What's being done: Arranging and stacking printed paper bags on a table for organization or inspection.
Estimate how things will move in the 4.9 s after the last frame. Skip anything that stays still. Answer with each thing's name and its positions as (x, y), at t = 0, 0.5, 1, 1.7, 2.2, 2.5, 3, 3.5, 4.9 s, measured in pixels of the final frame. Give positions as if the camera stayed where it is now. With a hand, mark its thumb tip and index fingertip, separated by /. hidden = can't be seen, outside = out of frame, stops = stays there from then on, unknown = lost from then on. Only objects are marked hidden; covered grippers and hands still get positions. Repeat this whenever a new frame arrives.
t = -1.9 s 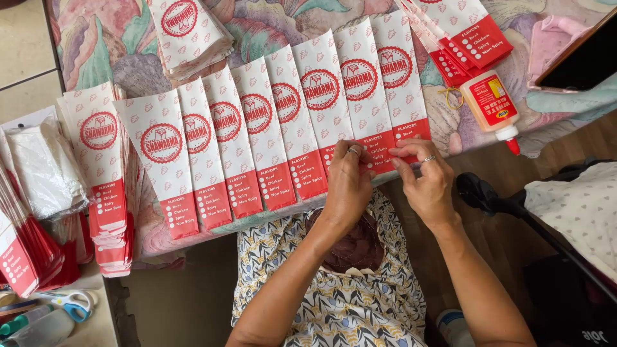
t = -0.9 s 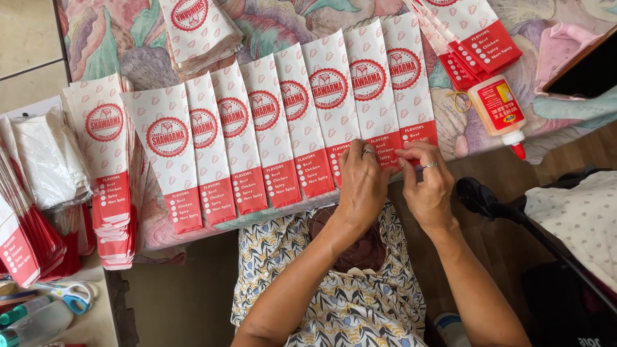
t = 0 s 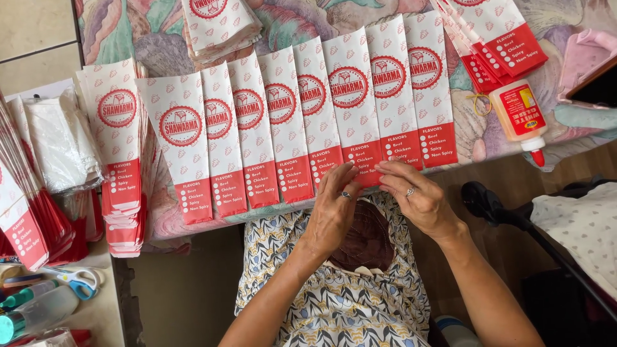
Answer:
left hand: (360, 190)/(357, 187) (360, 182)/(355, 185) (354, 184)/(355, 181) (357, 182)/(357, 178) (355, 185)/(359, 182) (326, 195)/(325, 184) (321, 198)/(319, 196) (320, 191)/(316, 191) (329, 183)/(318, 182)
right hand: (380, 184)/(377, 181) (377, 174)/(382, 177) (376, 169)/(379, 167) (376, 171)/(380, 167) (379, 169)/(379, 166) (345, 189)/(339, 179) (342, 191)/(339, 190) (336, 183)/(343, 183) (339, 180)/(338, 175)

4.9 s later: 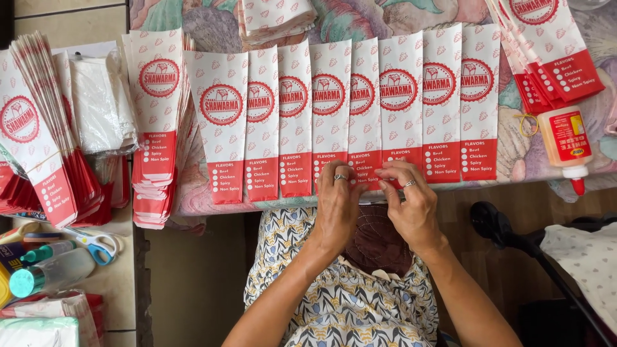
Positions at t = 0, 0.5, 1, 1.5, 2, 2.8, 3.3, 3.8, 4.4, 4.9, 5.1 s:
left hand: (366, 183)/(355, 179) (355, 194)/(361, 188) (322, 200)/(321, 193) (322, 195)/(319, 194) (321, 189)/(315, 186) (320, 188)/(319, 184) (322, 186)/(321, 180) (287, 204)/(285, 191) (286, 201)/(286, 198) (286, 193)/(276, 190) (282, 192)/(273, 189)
right hand: (379, 181)/(380, 176) (381, 179)/(379, 175) (338, 198)/(335, 189) (340, 192)/(340, 191) (332, 186)/(339, 182) (333, 187)/(339, 181) (343, 187)/(341, 183) (301, 202)/(295, 192) (305, 202)/(304, 199) (304, 191)/(304, 189) (300, 191)/(304, 189)

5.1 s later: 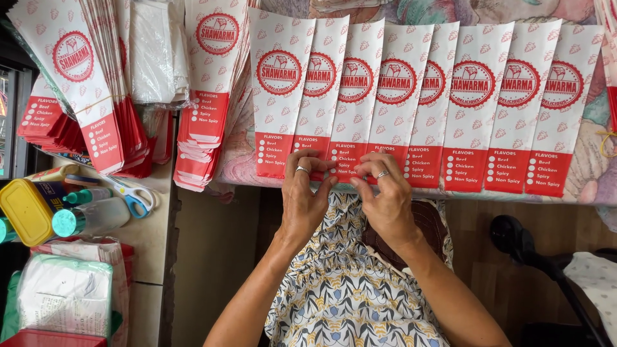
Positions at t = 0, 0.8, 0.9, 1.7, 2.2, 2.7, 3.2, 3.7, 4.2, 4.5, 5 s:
left hand: (334, 175)/(326, 171) (332, 174)/(333, 169) (330, 175)/(331, 169) (283, 183)/(267, 164) (291, 186)/(293, 183) (295, 176)/(288, 172) (288, 172)/(282, 169) (291, 170)/(277, 164) (284, 175)/(284, 169) (276, 182)/(253, 162) (249, 183)/(250, 172)
right hand: (352, 177)/(358, 176) (359, 177)/(361, 180) (359, 178)/(362, 180) (310, 187)/(305, 177) (312, 187)/(311, 184) (313, 176)/(319, 180) (303, 173)/(312, 174) (319, 173)/(320, 177) (315, 173)/(312, 174) (316, 172)/(312, 167) (274, 185)/(273, 181)

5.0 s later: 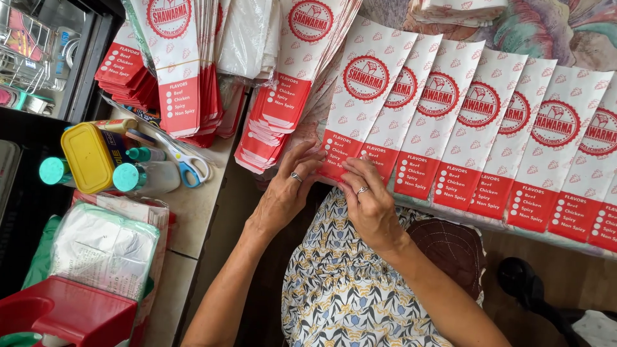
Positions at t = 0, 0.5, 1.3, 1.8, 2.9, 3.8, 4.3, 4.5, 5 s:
left hand: (317, 175)/(322, 164) (318, 175)/(321, 171) (325, 167)/(319, 163) (316, 162)/(318, 153) (329, 163)/(311, 145) (383, 165)/(375, 148) unknown
right hand: (340, 183)/(341, 178) (341, 179)/(342, 178) (341, 174)/(346, 178) (342, 174)/(343, 167) (343, 173)/(345, 168) (379, 185)/(379, 174) (543, 225)/(550, 223) (598, 238)/(608, 243) outside

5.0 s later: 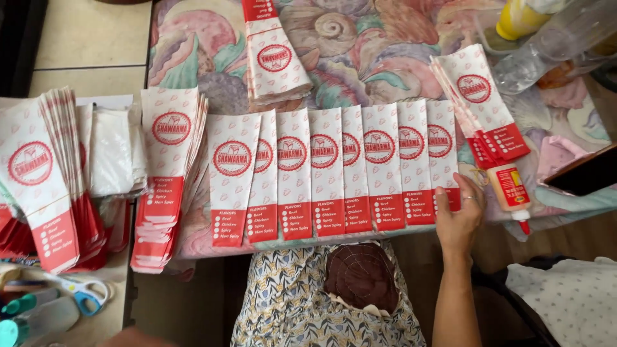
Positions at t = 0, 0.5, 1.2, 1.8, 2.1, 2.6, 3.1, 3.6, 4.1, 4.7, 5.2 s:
bunch of red and white shawarma paper bags: (339, 171) (336, 172) (321, 180) (294, 173) (292, 170) (300, 172) (316, 188) (324, 199) (329, 207) (339, 191) (340, 208)
left hand: (313, 261)/(268, 206) (259, 193)/(229, 181) (319, 186)/(295, 168) (303, 182)/(292, 176) (293, 188)/(285, 173) (313, 191)/(303, 174) (274, 212)/(250, 182) (276, 209)/(257, 174) (277, 216)/(258, 172) (288, 207)/(264, 168) (281, 216)/(265, 172)
right hand: (441, 191)/(456, 176) (415, 179)/(456, 162) (332, 205)/(354, 162) (350, 190)/(342, 176) (344, 197)/(340, 187) (341, 208)/(353, 188) (383, 203)/(387, 199) (397, 211)/(406, 188) (394, 223)/(409, 195) (417, 205)/(429, 191) (425, 207)/(431, 199)

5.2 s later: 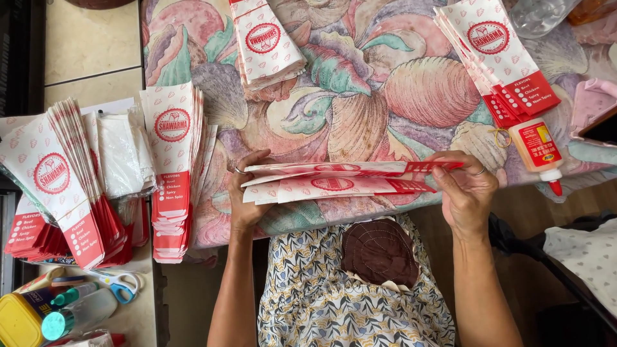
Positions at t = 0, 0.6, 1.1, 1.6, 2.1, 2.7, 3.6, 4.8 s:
bunch of red and white shawarma paper bags: (345, 180) (342, 178) (336, 177) (335, 179) (336, 178) (335, 179) (333, 174) (339, 169)
left hand: (284, 193)/(263, 151) (286, 194)/(267, 153) (289, 197)/(271, 156) (286, 199)/(269, 155) (285, 197)/(267, 151) (282, 185)/(269, 150) (288, 184)/(276, 148) (296, 180)/(278, 152)
right hand: (434, 169)/(440, 160) (410, 178)/(415, 173) (418, 161)/(419, 150) (394, 169)/(395, 154) (414, 155)/(412, 145) (417, 197)/(414, 173) (416, 184)/(412, 162) (404, 183)/(422, 143)

